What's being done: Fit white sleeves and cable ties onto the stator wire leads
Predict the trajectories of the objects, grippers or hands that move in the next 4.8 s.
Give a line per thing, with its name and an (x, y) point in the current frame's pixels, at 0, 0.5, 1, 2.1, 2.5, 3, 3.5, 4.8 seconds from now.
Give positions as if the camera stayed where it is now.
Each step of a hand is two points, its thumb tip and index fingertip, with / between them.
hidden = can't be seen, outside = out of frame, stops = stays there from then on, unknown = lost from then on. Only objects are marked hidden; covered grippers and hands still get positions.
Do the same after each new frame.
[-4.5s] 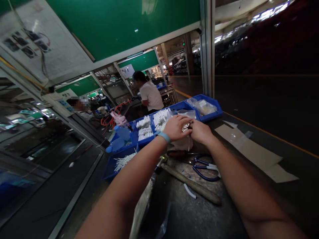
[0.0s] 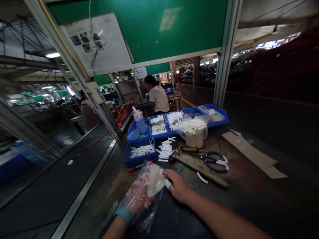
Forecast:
clear plastic bag with red print: (145, 188) (142, 188) (146, 194) (119, 222) stops
bundle of white cable ties: hidden hidden (150, 181) outside outside outside hidden (179, 209)
hammer with wooden handle: (197, 169) (197, 169) (197, 169) (190, 164) (166, 175) (140, 207) stops
right hand: (170, 186)/(161, 174) (174, 187)/(162, 178) (174, 179)/(167, 177) (204, 171)/(203, 166) (188, 187)/(180, 178) outside outside/(157, 232) (173, 210)/(171, 207)

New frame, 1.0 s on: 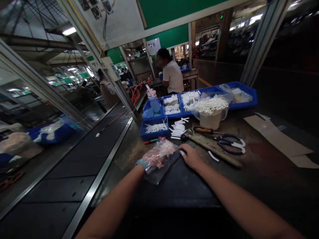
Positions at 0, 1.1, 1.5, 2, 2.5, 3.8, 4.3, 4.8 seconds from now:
clear plastic bag with red print: (159, 159) (143, 172) stops
bundle of white cable ties: (162, 152) (138, 188) (139, 186) (137, 203) hidden (187, 176) (184, 179) (188, 181)
hammer with wooden handle: (209, 147) (201, 143) (177, 149) (155, 166) stops
left hand: (165, 154)/(165, 150) (141, 193)/(149, 183) (142, 194)/(150, 183) (143, 204)/(151, 203) (187, 196)/(191, 188) (194, 182)/(192, 171) (193, 184)/(195, 177) unknown
right hand: (184, 154)/(178, 151) (215, 150)/(214, 146) (197, 161)/(190, 153) (170, 192)/(157, 189) (179, 194)/(168, 187) (182, 175)/(180, 174) (182, 186)/(178, 179) (185, 189)/(178, 180)

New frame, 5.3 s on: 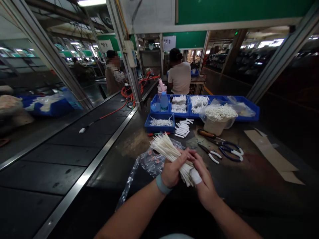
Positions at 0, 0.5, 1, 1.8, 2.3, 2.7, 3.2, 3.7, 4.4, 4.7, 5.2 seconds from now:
bundle of white cable ties: (174, 158) (172, 156) (174, 157) (178, 159) (181, 163) (182, 166) (179, 171) (179, 172) (175, 165) (182, 164) (177, 167)
left hand: (187, 156)/(191, 160) (175, 148)/(177, 154) (180, 152)/(182, 154) (186, 159)/(185, 159) (183, 168)/(184, 166) (184, 174)/(186, 172) (189, 179)/(186, 174) (190, 180)/(185, 179) (186, 164)/(186, 162) (176, 164)/(177, 164) (175, 165)/(176, 166)
right hand: (191, 170)/(186, 156) (200, 156)/(192, 148) (195, 160)/(187, 150) (197, 163)/(191, 153) (192, 172)/(188, 149) (194, 165)/(182, 159) (197, 162)/(181, 148) (194, 156)/(184, 148) (197, 182)/(189, 173) (194, 168)/(190, 149) (187, 167)/(181, 163)

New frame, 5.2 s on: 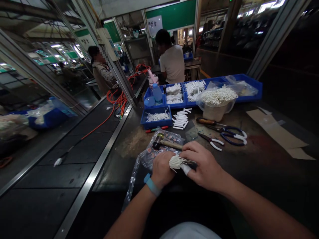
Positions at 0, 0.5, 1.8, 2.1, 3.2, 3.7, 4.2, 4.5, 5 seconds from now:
bundle of white cable ties: (175, 163) (174, 162) (174, 165) (170, 160) (185, 163) (192, 158) (181, 160) (187, 156) (222, 174)
left hand: (174, 160)/(176, 161) (175, 165)/(177, 163) (184, 169)/(184, 165) (178, 161)/(184, 155) unknown
right hand: (185, 163)/(178, 160) (183, 161)/(178, 161) (206, 140)/(202, 136) (191, 176)/(181, 175) (179, 164)/(179, 159) (181, 160)/(185, 158) (191, 175)/(191, 147) (211, 169)/(202, 151) (205, 185)/(195, 178)

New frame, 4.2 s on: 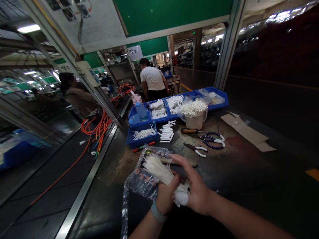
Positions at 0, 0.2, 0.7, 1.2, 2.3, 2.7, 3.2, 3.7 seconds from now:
bundle of white cable ties: (167, 177) (172, 171) (208, 182) (225, 113) (214, 103) (213, 96) (216, 98) (214, 98)
left hand: (178, 172)/(180, 174) (180, 169)/(180, 167) (217, 216)/(211, 204) (198, 123)/(192, 106) (194, 100)/(193, 101) (191, 100)/(191, 104) (202, 114)/(196, 96) (199, 108)/(195, 100)
right hand: (175, 191)/(173, 161) (193, 180)/(184, 163) (194, 198)/(185, 193) (212, 112)/(211, 116) (204, 102)/(206, 102) (203, 95)/(204, 96) (206, 98)/(207, 100) (205, 97)/(207, 95)

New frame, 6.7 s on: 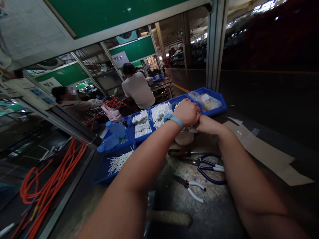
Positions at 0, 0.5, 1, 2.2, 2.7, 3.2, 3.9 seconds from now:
a few loose white cable ties: hidden hidden hidden (231, 109) (198, 115) (178, 131) (176, 130)
left hand: (200, 114)/(198, 115) (206, 107)/(207, 105) (191, 112)/(193, 102) (202, 130)/(199, 109) (180, 144)/(184, 148) (173, 137)/(179, 141) (163, 139)/(168, 138)

